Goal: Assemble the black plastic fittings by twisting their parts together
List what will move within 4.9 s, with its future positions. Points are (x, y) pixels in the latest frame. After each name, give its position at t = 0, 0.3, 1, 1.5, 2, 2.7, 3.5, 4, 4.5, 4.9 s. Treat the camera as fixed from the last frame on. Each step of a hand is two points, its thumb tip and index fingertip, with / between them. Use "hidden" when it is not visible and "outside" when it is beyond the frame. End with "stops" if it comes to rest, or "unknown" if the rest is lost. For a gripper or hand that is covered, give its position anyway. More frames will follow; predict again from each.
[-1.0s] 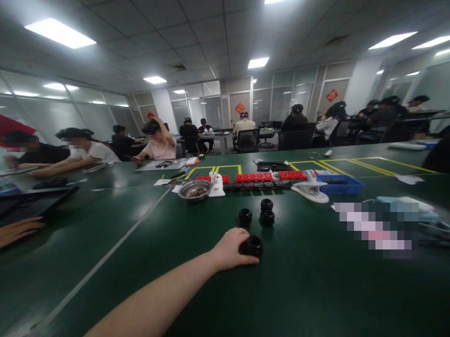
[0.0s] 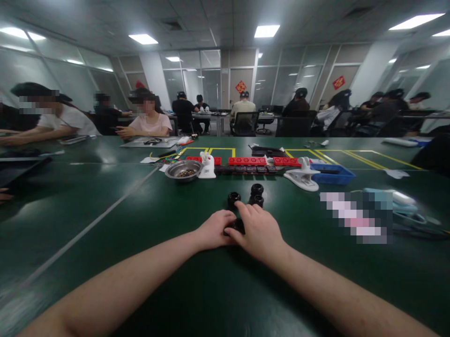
right hand: (231, 228)/(235, 206) (235, 236)/(229, 217) (234, 232)/(232, 216) (237, 233)/(235, 214) (239, 235)/(232, 219) (239, 233)/(234, 215) (236, 233)/(234, 211) (239, 236)/(232, 215) stops

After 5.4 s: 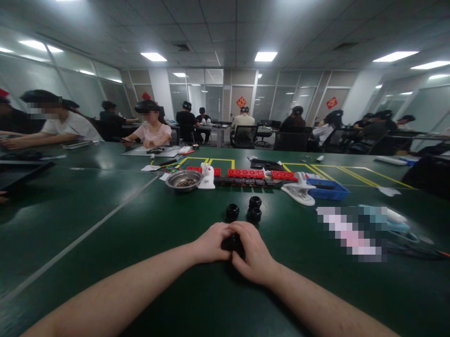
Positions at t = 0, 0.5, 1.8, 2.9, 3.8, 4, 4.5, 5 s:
black plastic fitting: (234, 242) (236, 240) (237, 240) (237, 240) (238, 240) (237, 241) (181, 230) (148, 223)
left hand: (231, 256)/(240, 235) (231, 255)/(240, 236) (233, 256)/(241, 234) (233, 255)/(238, 237) (237, 256)/(239, 235) (236, 258)/(236, 236) (179, 242)/(186, 230) (144, 233)/(152, 220)
right hand: (237, 251)/(229, 229) (237, 248)/(231, 226) (239, 249)/(233, 224) (237, 244)/(235, 220) (235, 243)/(235, 221) (237, 241)/(238, 220) (236, 241)/(236, 221) (238, 237)/(237, 220)

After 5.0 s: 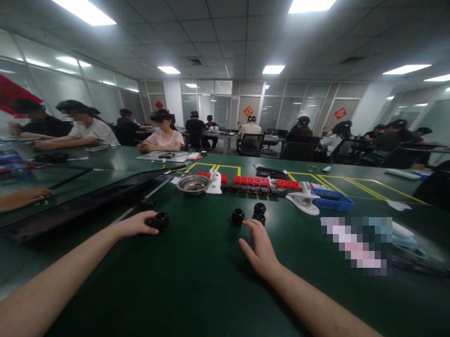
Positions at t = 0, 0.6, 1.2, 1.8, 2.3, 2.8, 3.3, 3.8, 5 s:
black plastic fitting: (259, 210) (260, 209) (286, 241) (244, 249) stops
left hand: (158, 230)/(164, 220) (227, 277)/(221, 267) (267, 310)/(263, 302) (247, 265)/(243, 235) (244, 265)/(239, 250) stops
right hand: (243, 239)/(242, 223) (261, 204)/(263, 199) (290, 245)/(278, 236) (238, 254)/(239, 243) (246, 252)/(241, 230) (242, 257)/(243, 228) (241, 256)/(243, 228) (241, 254)/(245, 225) (247, 253)/(242, 230)

